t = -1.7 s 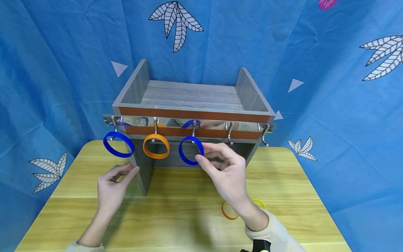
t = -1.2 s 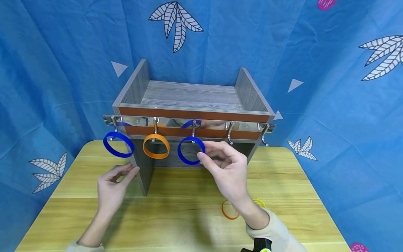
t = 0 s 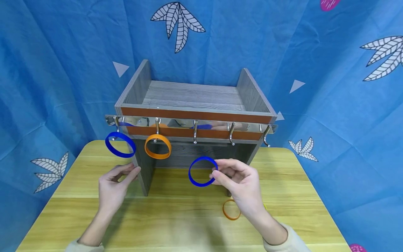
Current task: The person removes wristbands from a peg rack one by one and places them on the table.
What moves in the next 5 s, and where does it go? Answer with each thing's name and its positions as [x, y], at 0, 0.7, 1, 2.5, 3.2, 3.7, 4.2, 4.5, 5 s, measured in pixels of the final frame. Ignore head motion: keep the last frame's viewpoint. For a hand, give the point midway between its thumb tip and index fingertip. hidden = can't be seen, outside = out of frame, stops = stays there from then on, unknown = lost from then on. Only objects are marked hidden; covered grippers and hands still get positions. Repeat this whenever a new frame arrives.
blue wristband: [203, 172] [208, 189] [210, 194] [210, 209] stops
right hand: [214, 168] [218, 185] [217, 190] [215, 202] [215, 205] [217, 206] [221, 203] [222, 197] [216, 186]

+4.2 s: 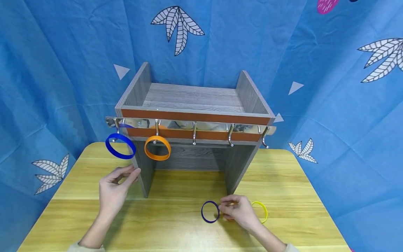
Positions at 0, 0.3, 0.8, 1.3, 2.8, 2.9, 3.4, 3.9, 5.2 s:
right hand: [221, 204] [221, 198] [215, 187] [209, 180] [183, 159] [181, 158] [172, 152] [169, 152] [172, 156]

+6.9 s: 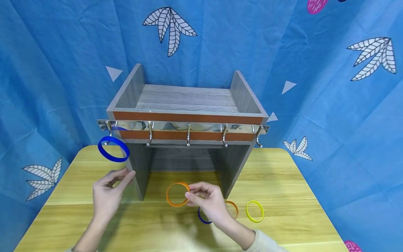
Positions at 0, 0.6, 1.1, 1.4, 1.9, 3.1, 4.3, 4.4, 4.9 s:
orange wristband: [178, 195] [181, 204] [182, 211] [182, 214] stops
right hand: [188, 191] [189, 200] [189, 206] [189, 207] [190, 208] [192, 205] [225, 191] [230, 188] [246, 175]

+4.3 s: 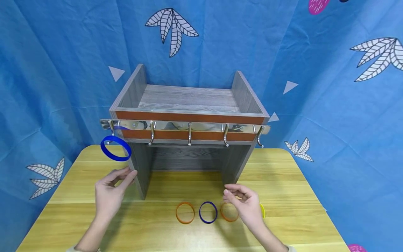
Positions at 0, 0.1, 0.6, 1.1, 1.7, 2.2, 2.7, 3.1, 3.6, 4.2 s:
left hand: [136, 171] [136, 171] [136, 171] [136, 171] [136, 172] [126, 171] [119, 162] [112, 148] [107, 145] [105, 150]
right hand: [226, 190] [231, 187] [247, 175] [247, 167] stops

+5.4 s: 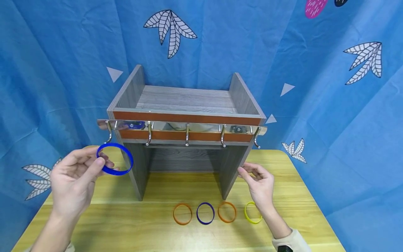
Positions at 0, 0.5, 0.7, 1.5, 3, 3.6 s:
blue wristband: [115, 159] [130, 172] [137, 179] [157, 204] [161, 214] hidden
left hand: [105, 154] [123, 168] [130, 174] [157, 198] [161, 207] unknown

